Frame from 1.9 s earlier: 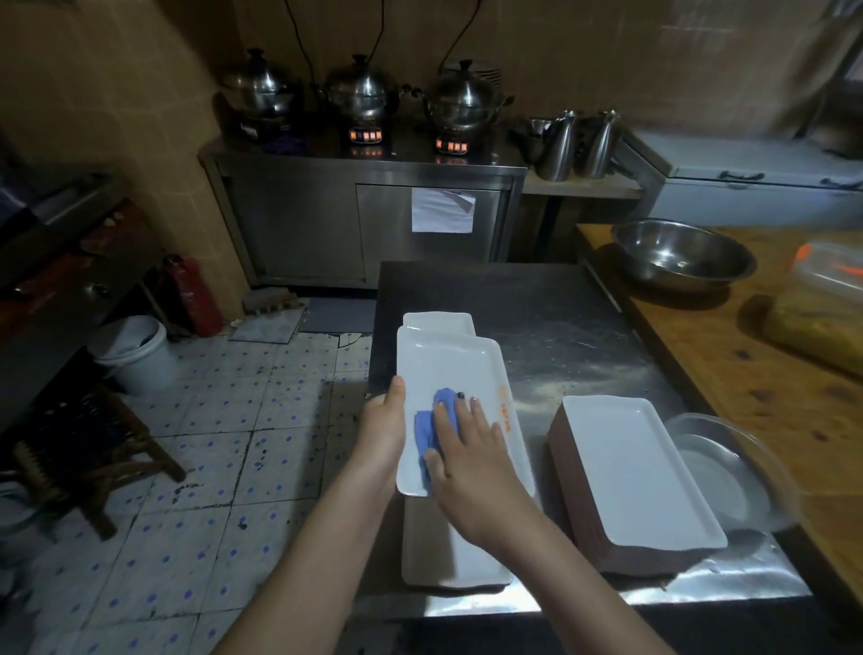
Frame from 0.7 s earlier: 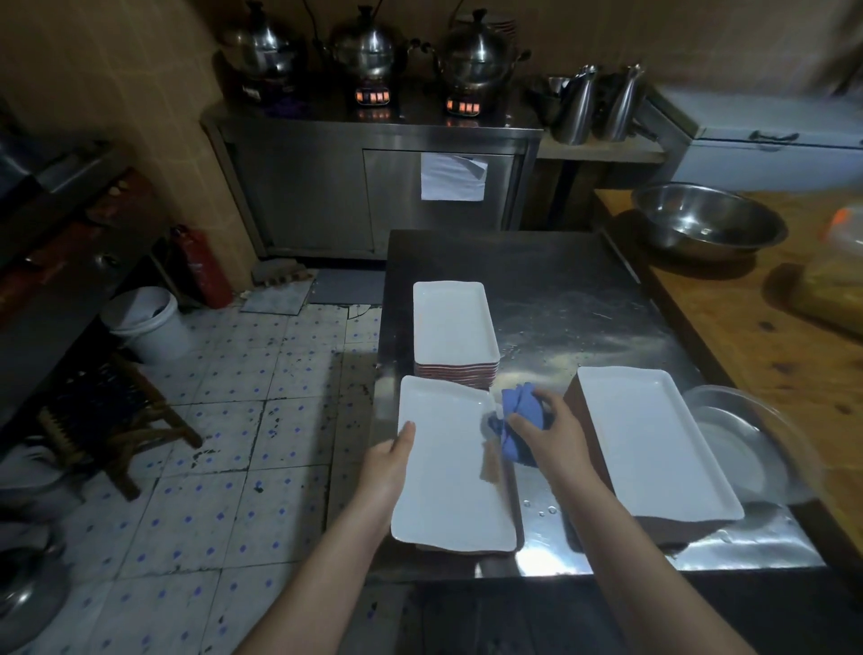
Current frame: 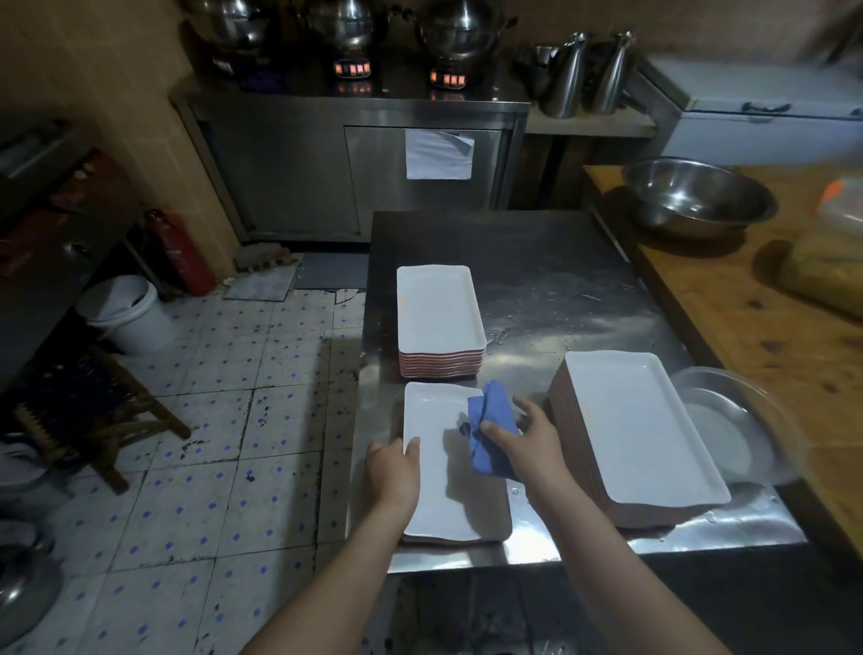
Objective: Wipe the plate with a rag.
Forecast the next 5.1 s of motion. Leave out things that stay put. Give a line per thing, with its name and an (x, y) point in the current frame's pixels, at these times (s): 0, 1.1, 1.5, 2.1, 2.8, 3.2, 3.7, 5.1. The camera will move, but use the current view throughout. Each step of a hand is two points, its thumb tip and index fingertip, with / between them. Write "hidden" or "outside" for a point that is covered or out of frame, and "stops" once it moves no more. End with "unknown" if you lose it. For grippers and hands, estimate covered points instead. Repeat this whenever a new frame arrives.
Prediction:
blue rag: (491, 429) (469, 327) (464, 315) (464, 294) (426, 385) (455, 401) (519, 385) (477, 394)
white rectangular plate: (456, 462) (443, 492) stops
white rectangular plate: (440, 308) (449, 208) (475, 190) (497, 152) hidden hidden hidden hidden
left hand: (411, 436)/(406, 448) (403, 307)/(395, 314) (406, 310)/(394, 313) (388, 293)/(386, 300) (373, 354)/(391, 373) (399, 369)/(426, 386) (451, 373)/(473, 393) (441, 374)/(461, 379)
right hand: (480, 418)/(506, 392) (473, 308)/(482, 301) (466, 297)/(475, 293) (468, 275)/(476, 265) (420, 376)/(445, 340) (451, 410)/(445, 362) (523, 396)/(526, 340) (482, 401)/(466, 357)

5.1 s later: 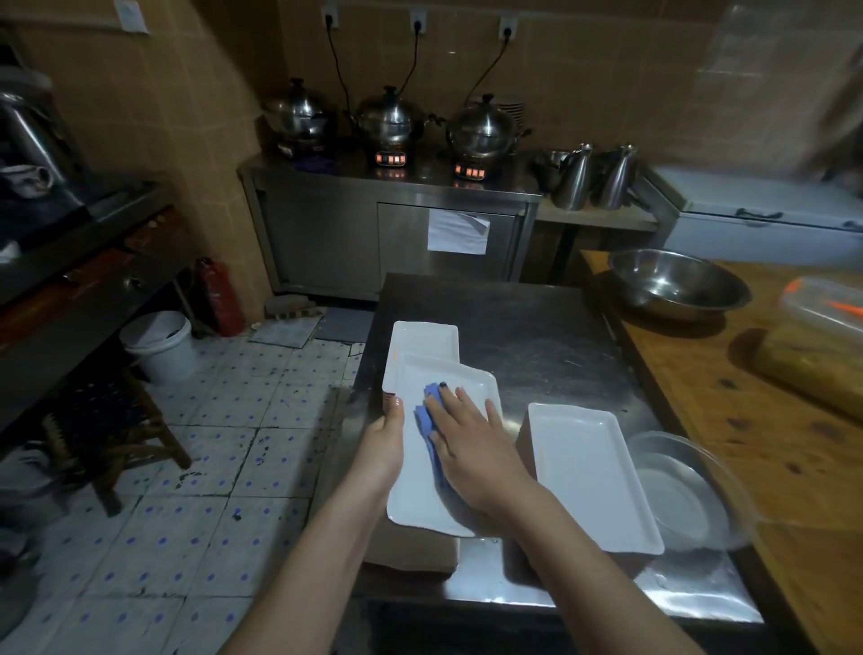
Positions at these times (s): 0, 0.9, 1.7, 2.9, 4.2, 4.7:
blue rag: (430, 419) (413, 420) (456, 443) (458, 415) (459, 452) (453, 464)
white rectangular plate: (446, 446) (453, 423) (428, 430) (437, 448) (409, 496) (411, 501)
left hand: (397, 392)/(418, 403) (396, 390)/(423, 401) (377, 392)/(405, 410) (392, 402)/(418, 416) (378, 466)/(383, 468) (382, 470)/(378, 472)
right hand: (432, 424)/(426, 387) (405, 439)/(413, 389) (450, 461)/(459, 412) (458, 420)/(463, 387) (452, 442)/(463, 416) (455, 448)/(457, 425)

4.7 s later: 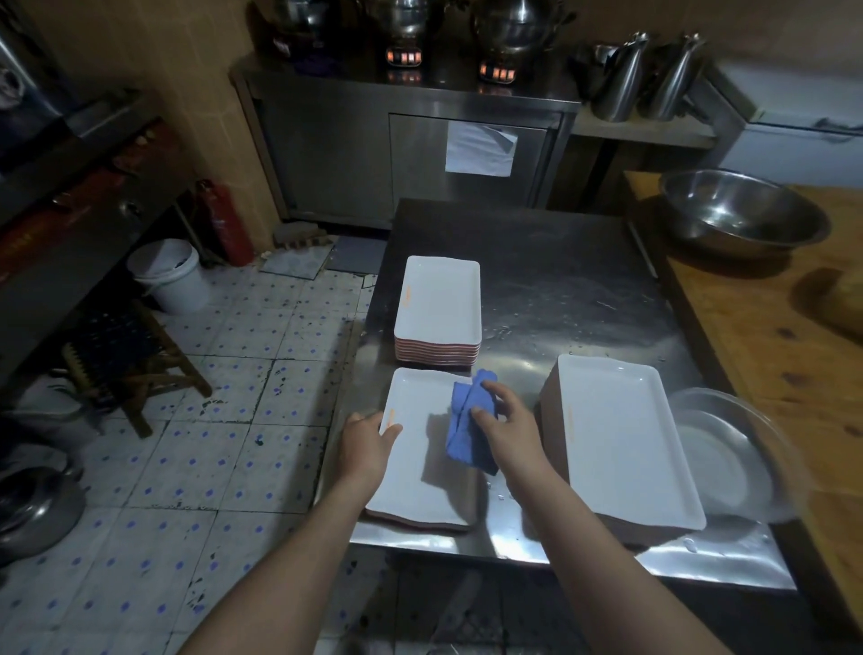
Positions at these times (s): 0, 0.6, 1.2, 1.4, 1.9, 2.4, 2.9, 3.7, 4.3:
blue rag: (472, 421) (461, 384) (448, 296) (450, 299) (464, 294) (423, 277) (431, 301) (487, 357) (522, 363)
white rectangular plate: (426, 447) (436, 471) stops
white rectangular plate: (440, 300) (440, 300) (418, 242) (416, 242) (409, 223) (406, 217) (410, 229) (608, 411) (643, 491)
left hand: (395, 423)/(390, 423) (386, 367)/(376, 367) (413, 293)/(400, 296) (412, 307)/(401, 304) (399, 280)/(395, 282) (411, 265)/(420, 280) (405, 275)/(421, 283) (448, 336)/(481, 356) (452, 353)/(487, 373)
right hand: (475, 405)/(478, 379) (459, 369)/(475, 355) (452, 287)/(461, 276) (454, 292)/(463, 280) (469, 284)/(479, 270) (423, 265)/(438, 240) (433, 294)/(448, 258) (487, 379)/(490, 338) (524, 379)/(528, 326)

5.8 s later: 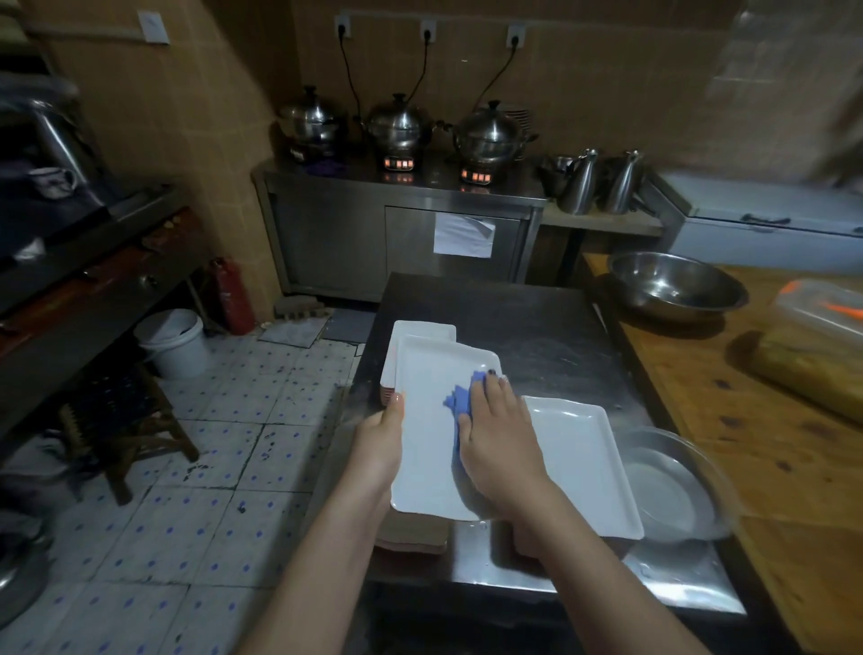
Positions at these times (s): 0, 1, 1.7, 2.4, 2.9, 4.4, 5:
blue rag: (462, 402) (450, 435) (457, 396) (463, 426) (429, 413) (443, 445) (423, 440)
white rectangular plate: (448, 428) (454, 405) (440, 424) (431, 419) (455, 424) (414, 488) (425, 498)
left hand: (396, 389)/(422, 411) (409, 372)/(434, 386) (393, 388)/(420, 408) (381, 384)/(405, 408) (400, 389)/(425, 408) (365, 452)/(368, 465) (380, 459)/(370, 455)
right hand: (466, 405)/(478, 368) (448, 445)/(462, 392) (458, 404)/(457, 375) (464, 449)/(446, 416) (432, 432)/(427, 390) (450, 425)/(456, 414) (423, 426)/(429, 426)

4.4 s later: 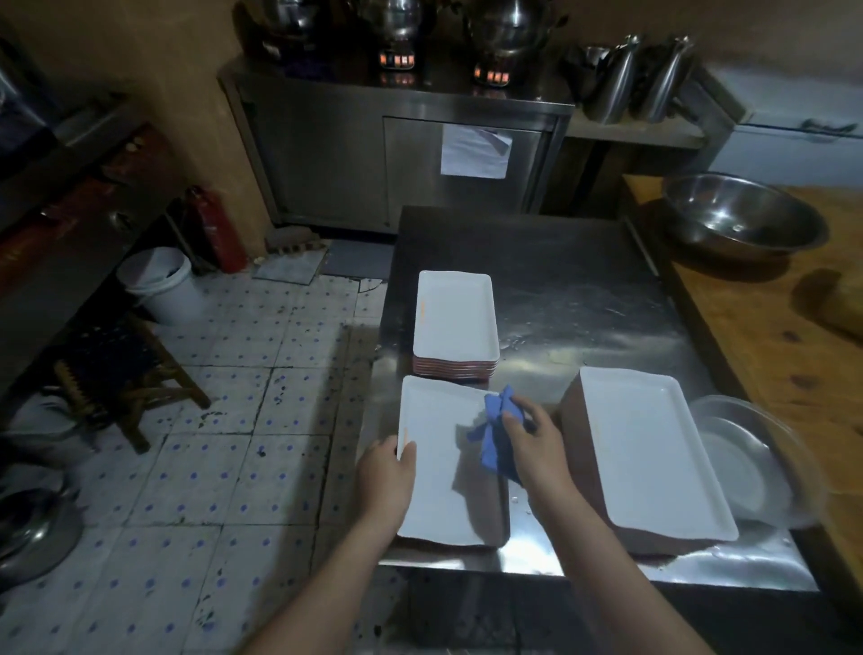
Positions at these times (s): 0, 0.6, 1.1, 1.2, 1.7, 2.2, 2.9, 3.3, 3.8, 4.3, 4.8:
blue rag: (498, 432) (475, 428) (481, 361) (480, 347) (481, 327) (484, 304) (436, 349) (424, 322) (518, 331) (548, 372) (557, 347)
white rectangular plate: (453, 461) (463, 466) (452, 490) stops
white rectangular plate: (456, 315) (456, 315) (456, 315) (454, 304) (452, 299) (437, 283) (434, 325) (461, 351) (506, 394) (551, 428) (602, 457)
left hand: (408, 441)/(411, 452) (421, 442)/(408, 435) (419, 335)/(406, 337) (422, 318)/(408, 322) (415, 314)/(410, 318) (401, 301)/(400, 304) (402, 315)/(418, 330) (401, 308)/(427, 322) (437, 342)/(466, 366) (476, 375)/(500, 397) (513, 397)/(531, 412)
right hand: (506, 411)/(509, 395) (474, 412)/(481, 410) (487, 340)/(494, 343) (485, 329)/(490, 333) (482, 314)/(489, 312) (486, 292)/(498, 286) (437, 338)/(454, 308) (416, 334)/(414, 294) (516, 344)/(521, 305) (548, 387)/(549, 340) (556, 357)/(565, 316)

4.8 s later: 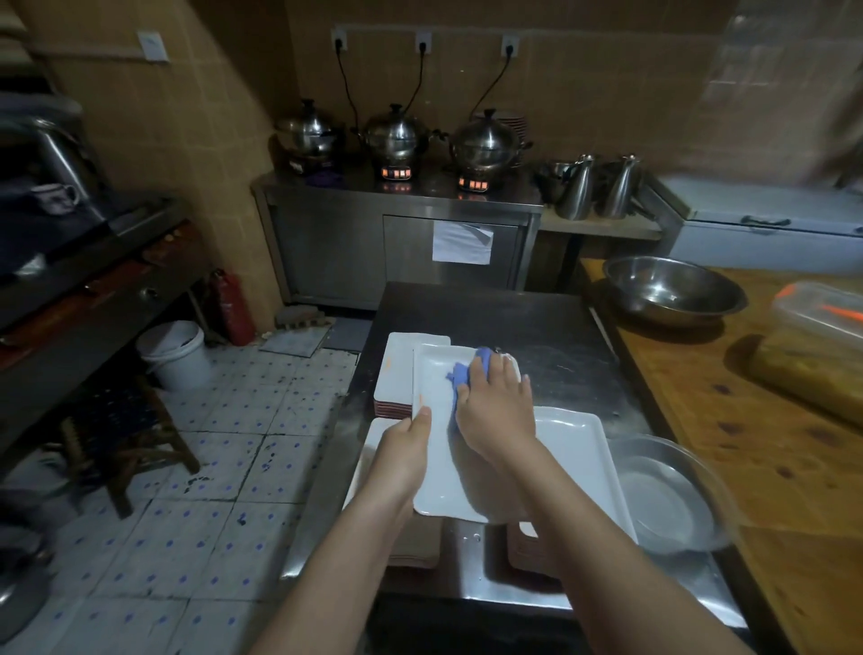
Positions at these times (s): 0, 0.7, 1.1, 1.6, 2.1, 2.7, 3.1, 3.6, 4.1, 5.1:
blue rag: (469, 371) (459, 393) (427, 429) (454, 436) (452, 438) (447, 409) (442, 419) (436, 438) (430, 450) (596, 426)
white rectangular plate: (467, 432) (458, 422) (456, 418) (437, 425) (429, 435) (412, 441) (381, 463) (393, 474) (397, 483) (402, 462)
left hand: (424, 405)/(443, 422) (408, 395)/(436, 408) (397, 392)/(430, 409) (387, 393)/(416, 415) (385, 402)/(412, 428) (365, 408)/(394, 431) (344, 438)/(364, 457) (359, 457)/(366, 486) (362, 464)/(361, 472) (513, 372)/(509, 361)
right hand: (465, 378)/(477, 348) (454, 405)/(463, 370) (424, 448)/(430, 400) (455, 446)/(461, 406) (452, 442)/(453, 407) (442, 420)/(443, 401) (436, 419)/(445, 385) (433, 426)/(446, 405) (417, 441)/(431, 430) (578, 419)/(576, 409)

